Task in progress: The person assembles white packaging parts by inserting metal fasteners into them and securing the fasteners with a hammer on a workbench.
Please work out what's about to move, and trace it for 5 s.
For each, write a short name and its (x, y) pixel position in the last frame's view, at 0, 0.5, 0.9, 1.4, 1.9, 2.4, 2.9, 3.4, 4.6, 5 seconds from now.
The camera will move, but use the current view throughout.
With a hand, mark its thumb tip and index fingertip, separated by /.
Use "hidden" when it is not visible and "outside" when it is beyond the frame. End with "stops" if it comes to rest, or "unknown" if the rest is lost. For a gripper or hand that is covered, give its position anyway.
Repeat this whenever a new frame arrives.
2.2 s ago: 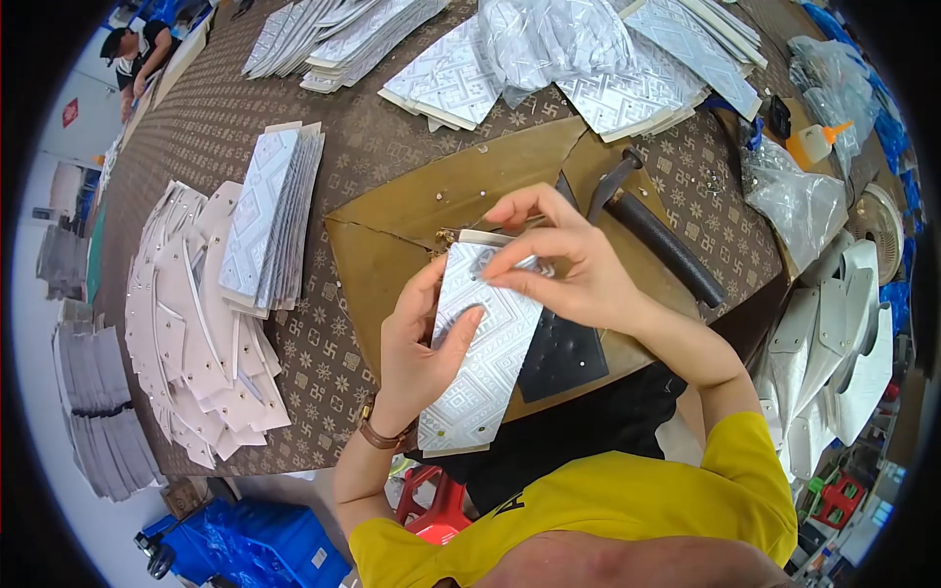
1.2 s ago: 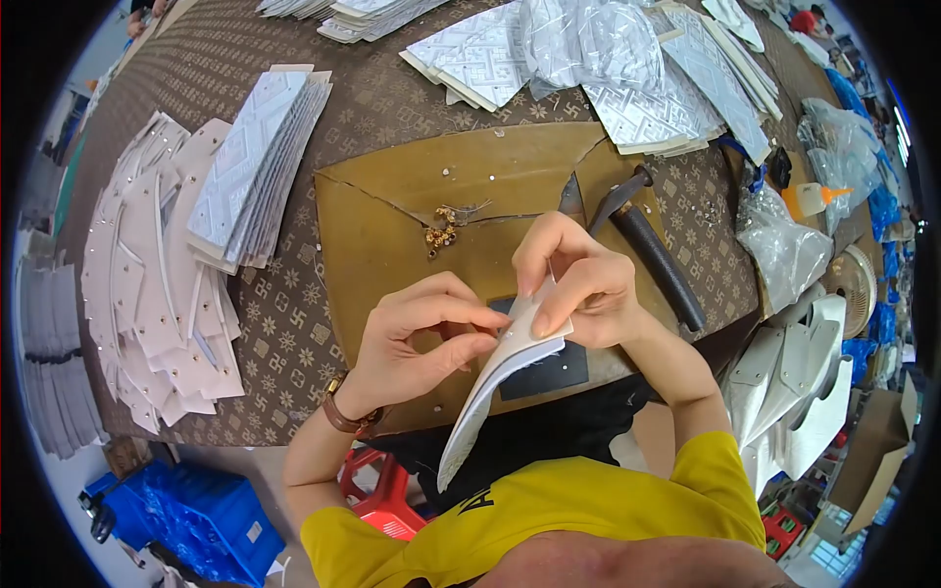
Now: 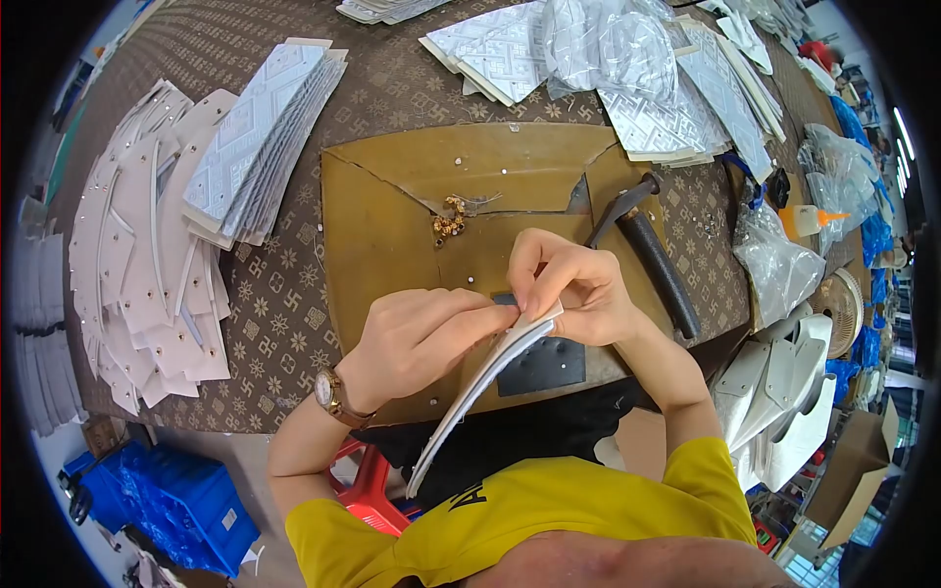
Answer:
silver patterned panel with pale pink back: (473, 382) (471, 381) (482, 386) (473, 332) (473, 340) (476, 335) (287, 262) (400, 282) (442, 312) (428, 251)
left hand: (485, 332)/(500, 316) (482, 329)/(496, 314) (469, 333)/(466, 340) (479, 302)/(486, 232) (473, 300)/(488, 241) (467, 291)/(480, 234) (313, 222)/(337, 171) (395, 246)/(385, 189) (489, 339)/(510, 266) (444, 306)/(476, 205)
right hand: (534, 338)/(534, 321) (525, 336)/(525, 307) (536, 345)/(541, 310) (516, 259)/(538, 224) (509, 267)/(513, 254) (524, 258)/(531, 247) (633, 161)/(640, 149) (478, 249)/(477, 234) (510, 254)/(507, 236) (534, 229)/(527, 213)

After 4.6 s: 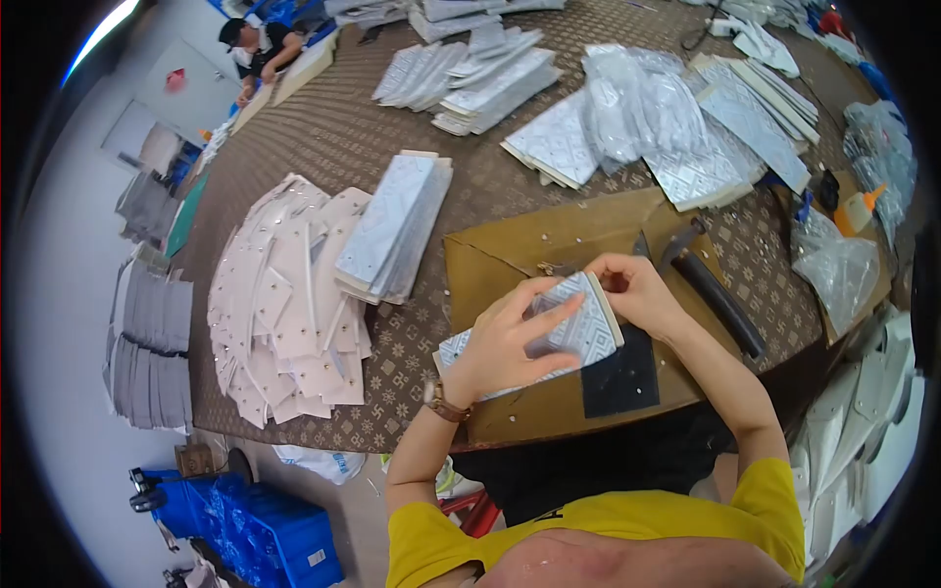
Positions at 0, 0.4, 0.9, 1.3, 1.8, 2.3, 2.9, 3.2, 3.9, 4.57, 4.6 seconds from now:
silver patterned panel with pale pink back: (532, 341) (518, 295) (567, 357) (554, 382) (544, 368) (546, 363) (545, 363) (544, 362) (541, 363) (540, 356) (538, 349)
left hand: (567, 360)/(575, 301) (534, 337)/(545, 260) (555, 398)/(609, 357) (558, 423)/(611, 392) (560, 413)/(599, 371) (561, 406)/(599, 365) (562, 404)/(600, 366) (559, 400)/(598, 365) (557, 400)/(593, 367) (555, 394)/(588, 362) (553, 387)/(585, 353)
right hand: (580, 297)/(578, 284) (599, 278)/(591, 266) (642, 242)/(637, 233) (768, 249)/(769, 243) (751, 259)/(754, 253) (674, 305)/(676, 299) (649, 334)/(647, 324) (616, 356)/(614, 344) (702, 284)/(717, 275) (712, 297)/(721, 282) (713, 291)/(721, 277)

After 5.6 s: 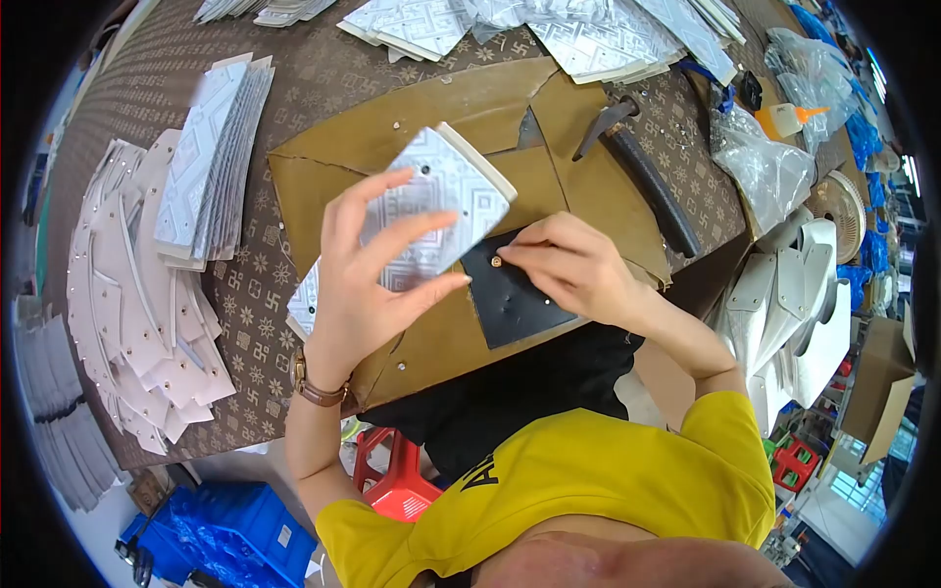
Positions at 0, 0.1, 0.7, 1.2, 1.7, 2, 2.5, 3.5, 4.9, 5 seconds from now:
silver patterned panel with pale pink back: (404, 228) (411, 244) (412, 260) (413, 271) (413, 263) (414, 266) (406, 268) (410, 265) (108, 259) (108, 259)
dark-handled hammer: (640, 173) (640, 173) (640, 173) (640, 173) (640, 173) (640, 173) (640, 173) (619, 323) (633, 170) (633, 170)
left hand: (448, 277)/(441, 216) (459, 292)/(464, 242) (460, 310)/(485, 278) (462, 302)/(489, 281) (458, 301)/(482, 280) (453, 299)/(479, 279) (457, 302)/(480, 279) (456, 304)/(469, 282) (132, 213)/(110, 197) (192, 173)/(167, 148)
right hand: (527, 266)/(519, 258) (540, 256)/(534, 242) (535, 263)/(523, 248) (644, 168)/(643, 158) (686, 124)/(688, 120) (673, 126)/(677, 121) (516, 267)/(508, 259) (633, 322)/(646, 297) (505, 153)/(499, 144) (503, 153)/(497, 146)

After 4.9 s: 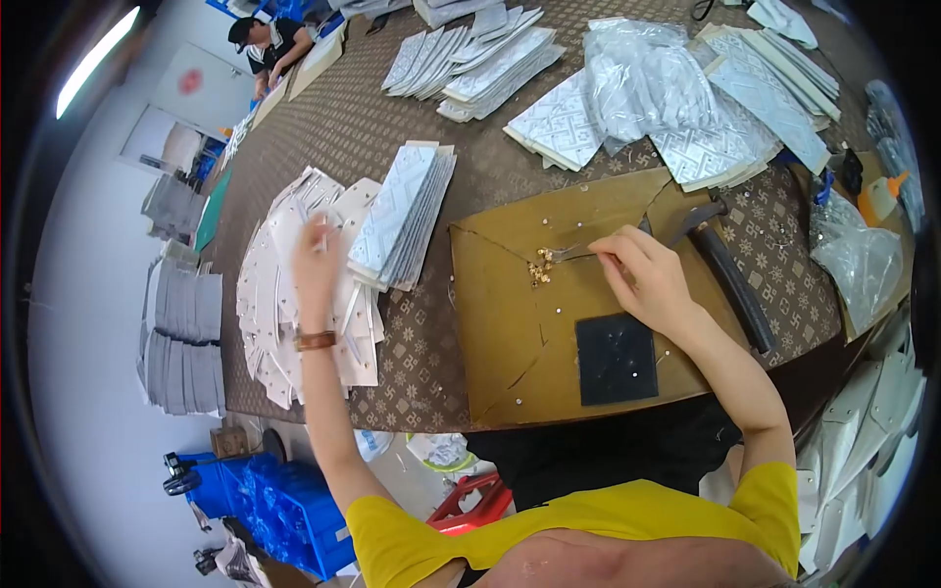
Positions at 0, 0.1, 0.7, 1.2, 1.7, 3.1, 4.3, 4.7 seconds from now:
silver patterned panel with pale pink back: (391, 210) (399, 199) (409, 188) (441, 260) (435, 261) (534, 346) stops
left hand: (334, 233)/(315, 215) (388, 221)/(369, 197) (425, 223)/(398, 189) (393, 252)/(450, 210) (421, 284)/(446, 218) (537, 382)/(591, 352) stops
right hand: (608, 254)/(601, 247) (608, 254)/(601, 248) (603, 259)/(601, 253) (582, 271)/(583, 264) (561, 281)/(564, 274) (620, 342)/(621, 325) (765, 234)/(769, 231) (709, 263)/(709, 255)

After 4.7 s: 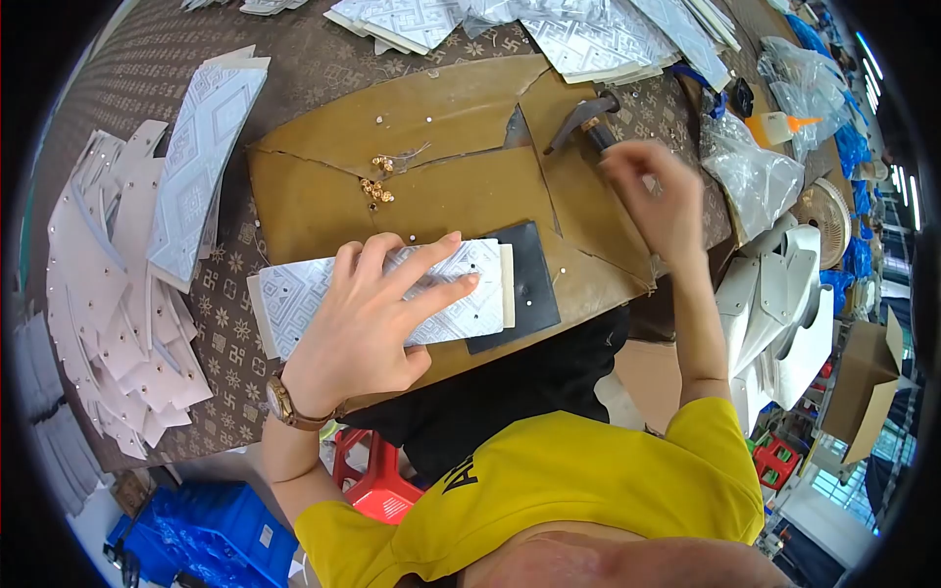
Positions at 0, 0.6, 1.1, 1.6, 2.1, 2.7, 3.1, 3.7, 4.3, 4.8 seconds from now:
silver patterned panel with pale pink back: (382, 298) (382, 299) (381, 299) (382, 299) (278, 187) (356, 209) (392, 266) (382, 261) (394, 261) (391, 262)
dark-handled hammer: (615, 159) (615, 159) (644, 149) (599, 193) (611, 180) stops
left hand: (408, 344)/(469, 288) (407, 344)/(463, 288) (405, 343)/(453, 294) (405, 346)/(449, 294) (309, 214)/(279, 144) (377, 260)/(388, 193) (411, 325)/(449, 296) unknown
right hand: (615, 165)/(614, 156) (507, 268)/(503, 257) (642, 184)/(656, 167) (592, 244)/(600, 221) (412, 178)/(410, 165) (486, 282)/(483, 276) (514, 254)/(515, 239) (497, 251)/(498, 235) (603, 179)/(604, 168) (675, 147)/(676, 143)

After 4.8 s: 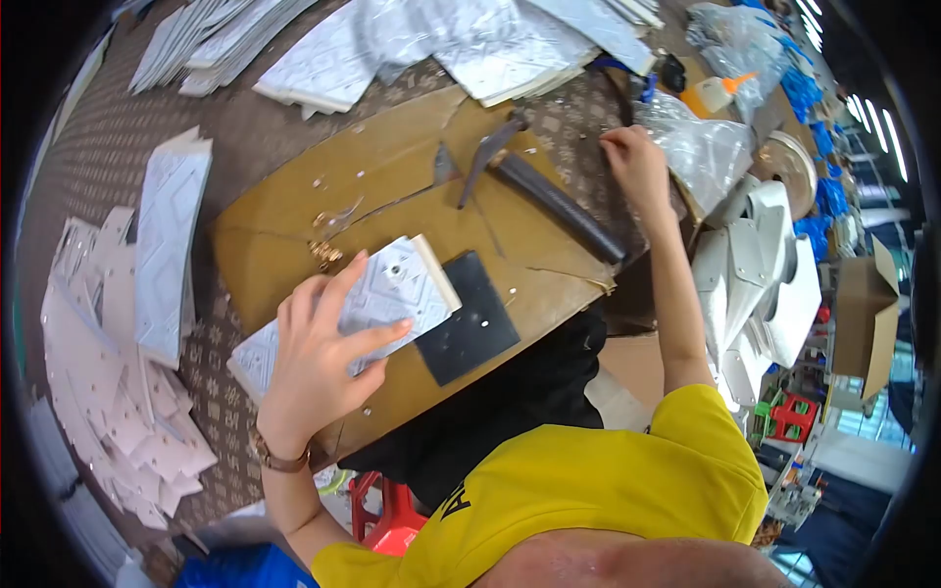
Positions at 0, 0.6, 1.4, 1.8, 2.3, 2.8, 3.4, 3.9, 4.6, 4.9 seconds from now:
silver patterned panel with pale pink back: (347, 315) (330, 322) (331, 325) (331, 323) (230, 315) (226, 255) (216, 281) (263, 284) (345, 356) (346, 349)
dark-handled hammer: (547, 196) (547, 196) (538, 183) (532, 326) (544, 187) (562, 199) stops
left hand: (367, 362)/(401, 329) (364, 363)/(398, 327) (366, 362)/(393, 333) (368, 363)/(390, 337) (230, 336)/(235, 247) (303, 307)/(178, 276) (275, 304)/(208, 254) (316, 321)/(268, 254) (396, 394)/(429, 343) (395, 389)/(427, 336)
right hand: (608, 141)/(609, 138) (439, 316)/(427, 306) (535, 197)/(547, 173) (537, 340)/(529, 320) (540, 202)/(551, 175) (358, 301)/(340, 274) (326, 276)/(326, 268) (395, 301)/(387, 289) (451, 317)/(452, 300) (451, 308)/(452, 292)

